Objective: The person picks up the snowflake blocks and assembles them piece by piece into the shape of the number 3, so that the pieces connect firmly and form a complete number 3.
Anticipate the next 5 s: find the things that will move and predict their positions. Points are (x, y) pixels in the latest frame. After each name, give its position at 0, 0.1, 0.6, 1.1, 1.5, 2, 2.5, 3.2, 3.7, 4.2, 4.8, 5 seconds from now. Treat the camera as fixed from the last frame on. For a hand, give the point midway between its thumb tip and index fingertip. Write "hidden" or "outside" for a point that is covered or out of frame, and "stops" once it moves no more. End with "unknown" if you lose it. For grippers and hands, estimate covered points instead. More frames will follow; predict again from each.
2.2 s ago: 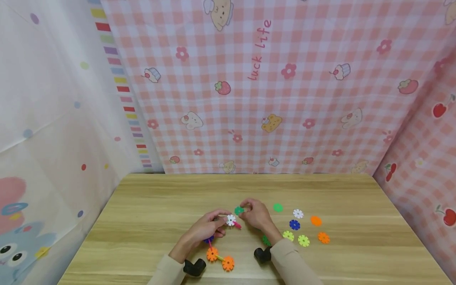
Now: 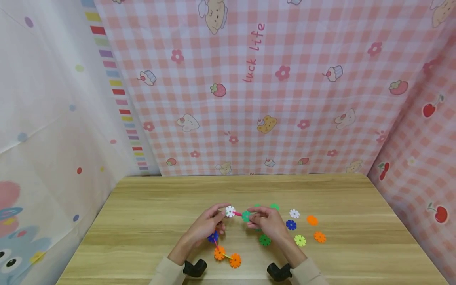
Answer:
dark green snowflake block: (247, 216) (247, 216) (247, 216) (250, 214) (250, 214) (249, 216) (249, 217) (248, 225) (248, 227) stops
left hand: (227, 205) (227, 205) (228, 205) (231, 207) (232, 207) (232, 206) (232, 207) (232, 213) stops
right hand: (248, 209) (247, 210) (249, 210) (250, 210) (250, 210) (250, 210) (250, 212) (261, 222) (260, 233) (261, 235) (262, 234) (261, 228)

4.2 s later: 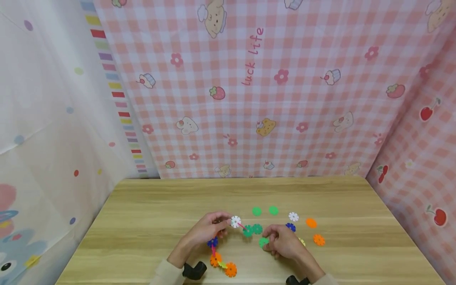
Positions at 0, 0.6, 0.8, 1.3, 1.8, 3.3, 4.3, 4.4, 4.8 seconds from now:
multicolored snowflake block chain: (213, 243) (214, 242) (213, 242) (214, 243) (215, 243) (217, 247) (218, 251) stops
dark green snowflake block: (248, 231) (249, 233) (249, 233) (250, 234) (251, 236) (253, 245) stops
light green snowflake block: (264, 242) (264, 242) (261, 239) (254, 218) (246, 215) (243, 225) (243, 224) (242, 225) (239, 223)
left hand: (232, 217) (233, 216) (234, 216) (235, 219) (237, 220) (241, 225) (240, 228) stops
right hand: (260, 238) (261, 237) (261, 231) (253, 212) (245, 209) (241, 217) (250, 214) (252, 215) (254, 221)

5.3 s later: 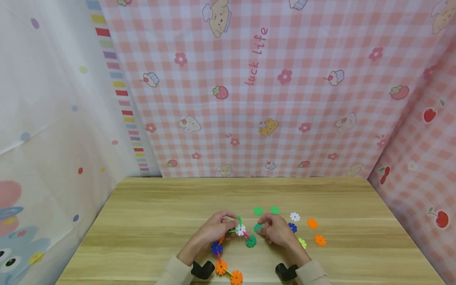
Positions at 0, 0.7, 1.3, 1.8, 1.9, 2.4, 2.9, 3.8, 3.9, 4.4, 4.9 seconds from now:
dark green snowflake block: (258, 229) (259, 228) (254, 214) (247, 209) (247, 209) (246, 210) (246, 212) (246, 216) (247, 216) (245, 214) (240, 212)
left hand: (237, 216) (240, 217) (242, 215) (244, 214) (244, 215) (246, 216) (246, 218) (248, 220) (247, 220) (244, 220) (239, 209)
right hand: (256, 224) (258, 223) (254, 207) (248, 204) (247, 204) (246, 205) (246, 207) (247, 211) (247, 211) (257, 208) (258, 208)

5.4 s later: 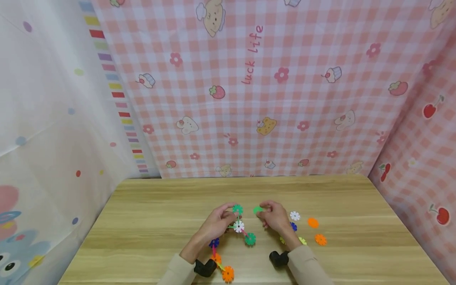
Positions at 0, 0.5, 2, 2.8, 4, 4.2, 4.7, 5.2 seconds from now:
multicolored snowflake block chain: (214, 243) (215, 243) (216, 244) (217, 246) (218, 250) (217, 250) (215, 252) (214, 254)
light green snowflake block: (257, 210) (258, 212) (247, 205) (244, 208) (244, 211) (244, 211) hidden hidden
left hand: (237, 206) (236, 206) (238, 207) (240, 209) (241, 210) (240, 210) (234, 211) (231, 213)
right hand: (256, 206) (256, 210) (247, 199) (244, 199) (245, 202) (245, 202) (256, 204) (276, 216)

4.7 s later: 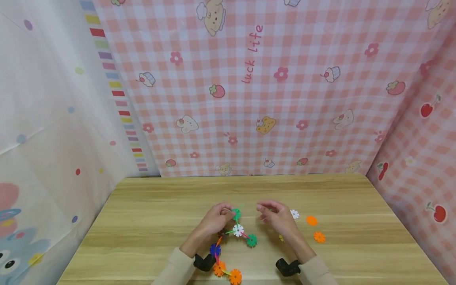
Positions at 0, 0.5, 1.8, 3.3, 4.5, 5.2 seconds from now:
light green snowflake block: hidden hidden (234, 211) (241, 207) (244, 210) (245, 209)
yellow-green snowflake block: (281, 237) (281, 237) (285, 235) (258, 204) (247, 202) (249, 202)
left hand: (234, 209) (231, 211) (229, 211) (239, 204) (242, 206) (245, 205)
right hand: (255, 202) (275, 215) (281, 232) (259, 200) (250, 198) (251, 199)

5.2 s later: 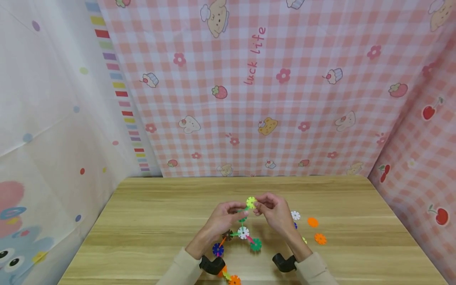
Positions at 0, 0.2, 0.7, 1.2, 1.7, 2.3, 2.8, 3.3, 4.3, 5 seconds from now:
dark green snowflake block: (255, 245) (256, 245) (256, 247) (254, 243) (249, 239) (245, 237) (245, 238) (245, 239) (248, 240) (251, 244)
light green snowflake block: (243, 225) (243, 226) (244, 226) (242, 223) (234, 221) (228, 222) (228, 225) (227, 225) (232, 224) (236, 226)
dark green snowflake block: (243, 219) (243, 220) (244, 221) (242, 218) (233, 216) (225, 217) (225, 219) (225, 219) (229, 217) (234, 219)
yellow-green snowflake block: (251, 203) (252, 203) (252, 205) (251, 202) (238, 200) (230, 201) (229, 204) (230, 204) (235, 202) (241, 203)
yellow-green snowflake block: (304, 241) (304, 241) (304, 241) (304, 241) (304, 241) (304, 241) (300, 240) (300, 239) (265, 217) (251, 202)
left hand: (247, 206) (247, 206) (249, 207) (247, 204) (236, 203) (230, 204) (229, 206) (229, 206) (234, 198) (240, 200)
right hand: (252, 200) (252, 200) (253, 202) (255, 201) (274, 216) (292, 233) (293, 238) (294, 237) (264, 213) (251, 202)

